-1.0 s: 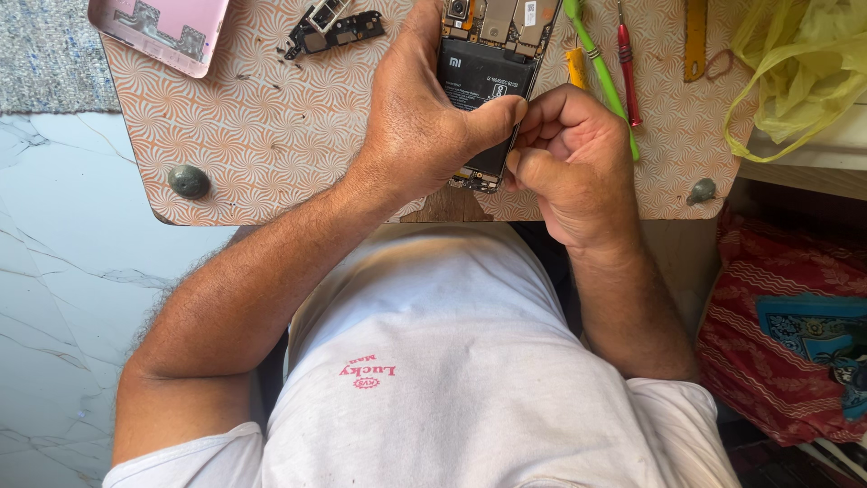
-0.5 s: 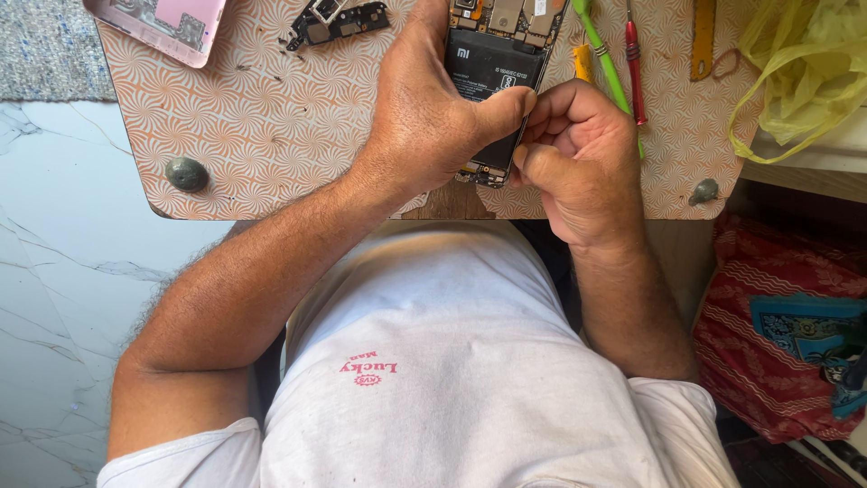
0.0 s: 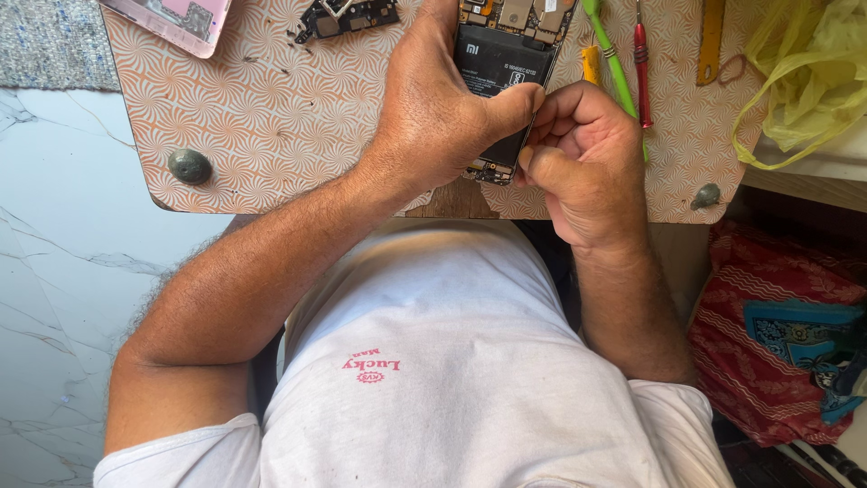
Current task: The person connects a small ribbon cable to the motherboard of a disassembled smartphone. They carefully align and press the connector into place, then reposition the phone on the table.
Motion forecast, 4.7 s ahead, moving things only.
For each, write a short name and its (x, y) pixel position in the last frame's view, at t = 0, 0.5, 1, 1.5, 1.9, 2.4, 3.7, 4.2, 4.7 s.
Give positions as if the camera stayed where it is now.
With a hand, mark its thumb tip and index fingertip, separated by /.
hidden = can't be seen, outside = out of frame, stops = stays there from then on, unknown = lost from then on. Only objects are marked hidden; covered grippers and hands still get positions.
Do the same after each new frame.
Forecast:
opened smartphone with exposed black battery: (504, 72) (506, 71) (513, 72) (519, 74) (516, 67) (514, 64) (509, 65) (509, 67) (495, 55)
left hand: (529, 90)/(489, 8) (528, 88)/(498, 14) (535, 90)/(506, 12) (541, 93)/(510, 20) (539, 85)/(505, 13) (536, 79)/(503, 9) (532, 83)/(501, 7) (536, 79)/outside (478, 33)/outside
right hand: (529, 150)/(531, 118) (526, 154)/(531, 122) (533, 156)/(540, 124) (540, 157)/(545, 128) (542, 152)/(541, 119) (533, 156)/(537, 136) (540, 162)/(530, 140) (553, 159)/(535, 151) (556, 141)/(530, 136)

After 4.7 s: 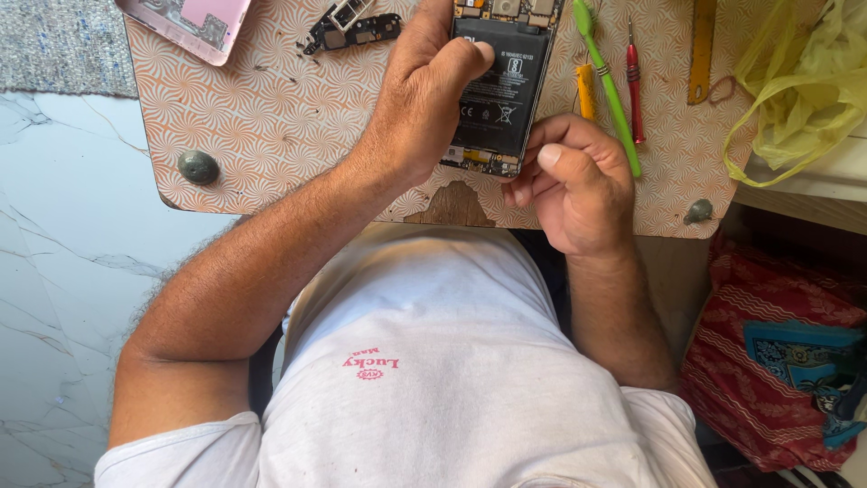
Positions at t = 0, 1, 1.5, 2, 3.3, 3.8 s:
left hand: (480, 50)/(498, 8) (532, 93)/(483, 2) (535, 93)/outside (539, 88)/outside (542, 85)/outside (543, 88)/outside

